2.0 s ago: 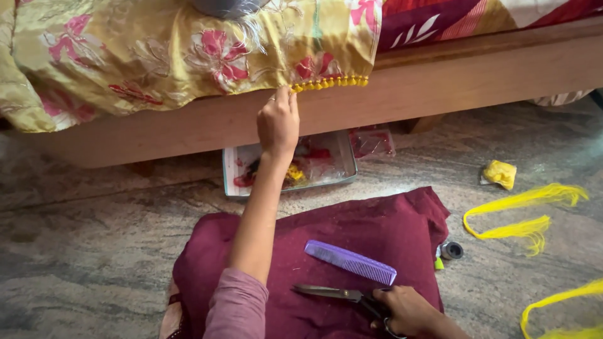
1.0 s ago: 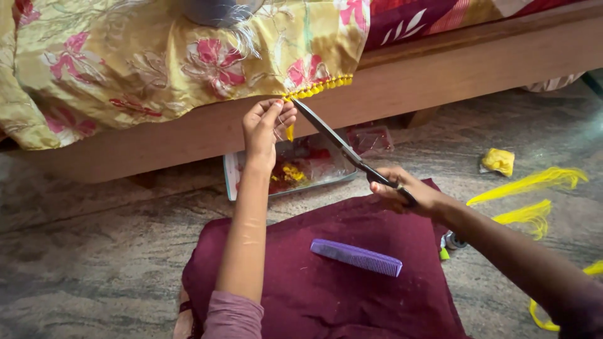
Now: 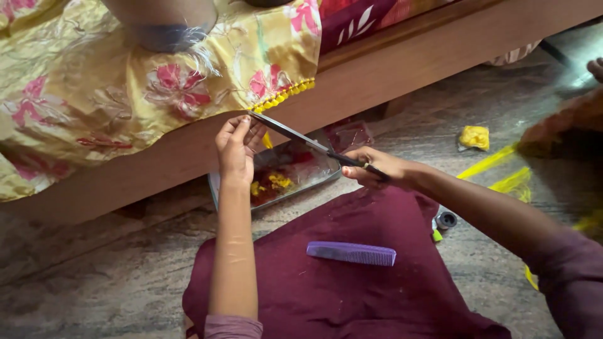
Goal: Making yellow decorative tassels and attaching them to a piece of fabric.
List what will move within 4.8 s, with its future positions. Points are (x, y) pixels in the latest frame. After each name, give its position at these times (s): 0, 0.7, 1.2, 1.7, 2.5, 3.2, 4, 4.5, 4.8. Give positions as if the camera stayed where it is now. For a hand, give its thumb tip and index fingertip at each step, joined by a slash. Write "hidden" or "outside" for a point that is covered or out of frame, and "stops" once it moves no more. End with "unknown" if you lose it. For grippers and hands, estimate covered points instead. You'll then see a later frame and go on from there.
black-handled metal scissors: (325, 151) (329, 151) (330, 152) (330, 152) (356, 143) (353, 129) (344, 117) (335, 113) (332, 114)
yellow thread bundle on a needle: (264, 135) (269, 135) (271, 137) (272, 138) (273, 129) (275, 140) (271, 152) (272, 152) (270, 147)
left hand: (245, 118)/(248, 119) (250, 120)/(252, 121) (253, 122)/(254, 122) (254, 123)/(255, 124) (262, 118)/(259, 109) (262, 115)/(268, 118) (264, 125)/(273, 125) stops
right hand: (341, 171)/(356, 174) (348, 174)/(357, 176) (349, 177)/(361, 180) (350, 177)/(362, 180) (371, 169)/(386, 171) (378, 159)/(393, 156) (376, 144)/(377, 121) (363, 140)/(369, 118) (362, 138)/(376, 118)

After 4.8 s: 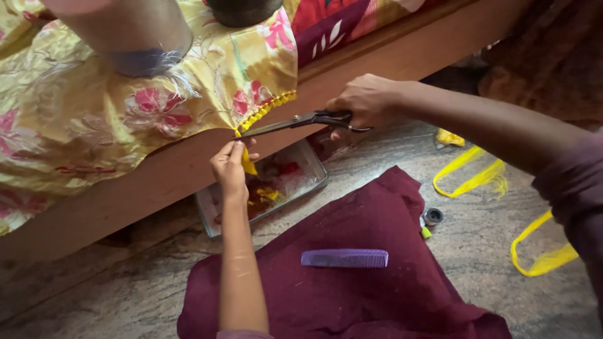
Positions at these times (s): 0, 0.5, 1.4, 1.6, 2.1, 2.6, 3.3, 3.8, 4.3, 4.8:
black-handled metal scissors: (303, 120) (300, 119) (358, 182) (364, 284) (364, 299) (364, 299) (364, 299) (364, 299) (364, 299) hidden
yellow thread bundle on a needle: (247, 159) (247, 163) (246, 164) (249, 177) (271, 188) (349, 206) (363, 206) stops
left hand: (239, 141)/(248, 141) (238, 142)/(248, 139) (237, 152)/(245, 149) (241, 162)/(249, 159) (257, 177)/(266, 174) (245, 179)/(247, 178) (228, 115)/(213, 111) (233, 96)/(238, 95) (242, 97)/(241, 101) (251, 96)/(253, 95)
right hand: (334, 141)/(345, 119) (332, 140)/(344, 118) (363, 199)/(365, 194) (401, 294)/(398, 274) (279, 212)/(277, 182) (373, 206)/(372, 201) (386, 207)/(392, 206) stops

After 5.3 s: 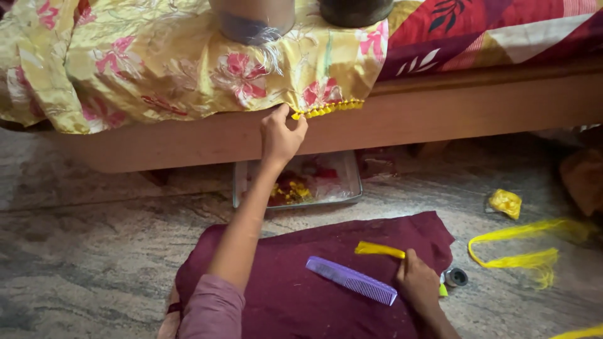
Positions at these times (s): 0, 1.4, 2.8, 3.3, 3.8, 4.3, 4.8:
yellow thread bundle on a needle: (381, 250) (380, 255) (390, 270) (374, 275) (376, 269) (386, 173) (306, 176)
left hand: (303, 114)/(296, 111) (358, 243)/(358, 238) unknown
right hand: (403, 259)/(408, 262) (403, 264)/(408, 265) (416, 281)/(423, 283) (400, 284)/(405, 284) (410, 291)/(416, 262) (353, 181)/(349, 175) (299, 154)/(298, 149)

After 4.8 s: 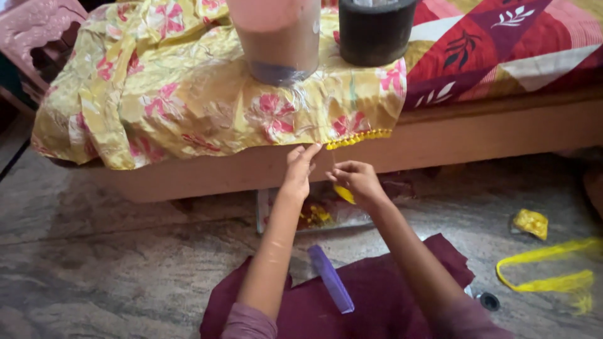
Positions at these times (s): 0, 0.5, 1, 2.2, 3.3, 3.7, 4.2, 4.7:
yellow thread bundle on a needle: (344, 193) (336, 187) (336, 185) (330, 190) (336, 177) (334, 183) stops
right hand: (338, 172)/(335, 168) (325, 158)/(324, 155) stops

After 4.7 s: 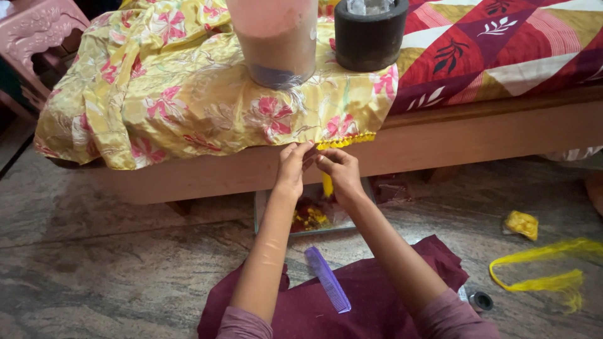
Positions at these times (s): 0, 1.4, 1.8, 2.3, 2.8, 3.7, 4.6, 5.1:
yellow thread bundle on a needle: (327, 185) (319, 191) (320, 192) (320, 189) (327, 174) (326, 159) (318, 113) (323, 163)
left hand: (308, 142)/(311, 144) (303, 138)/(311, 139) (311, 142)/(314, 146) (314, 145)/(316, 149) (324, 142)/(328, 142) (321, 139)/(325, 134) (317, 142)/(324, 140) (314, 146)/(306, 138)
right hand: (317, 157)/(317, 154) (319, 160)/(316, 157) (318, 161)/(315, 158) (320, 158)/(318, 155) (334, 133)/(333, 132) (329, 116)/(327, 113) (329, 58)/(329, 58) (342, 161)/(339, 163)

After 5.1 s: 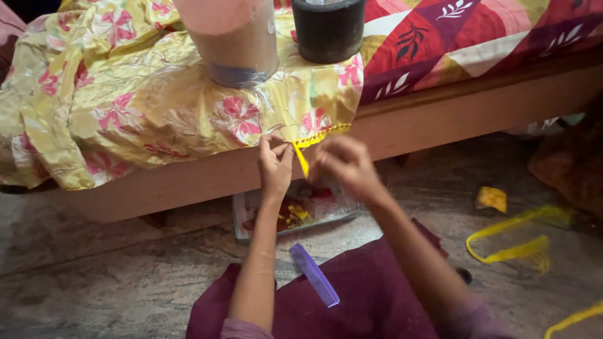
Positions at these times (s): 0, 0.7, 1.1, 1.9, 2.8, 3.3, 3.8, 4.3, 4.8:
purple plastic comb: (315, 275) (315, 275) (315, 275) (324, 279) (357, 158) (362, 170) (365, 224) (368, 323) (368, 323)
yellow thread bundle on a needle: (301, 161) (305, 145) (307, 150) (304, 178) (299, 155) (303, 160) (303, 170) (302, 179) (307, 153)
left hand: (291, 144)/(282, 137) (294, 153)/(285, 152) (294, 144)/(299, 147) (296, 150)/(303, 151) (292, 140)/(299, 140) (300, 142)/(304, 147) (296, 146)/(304, 149) (302, 164)/(309, 166) (294, 153)/(299, 159)
right hand: (319, 157)/(317, 160) (293, 145)/(290, 148) (299, 158)/(292, 159) (317, 275)/(322, 261) (361, 159)/(348, 153) (346, 155)/(333, 155) (357, 217)/(356, 216) (311, 159)/(304, 164) (300, 160)/(292, 161)

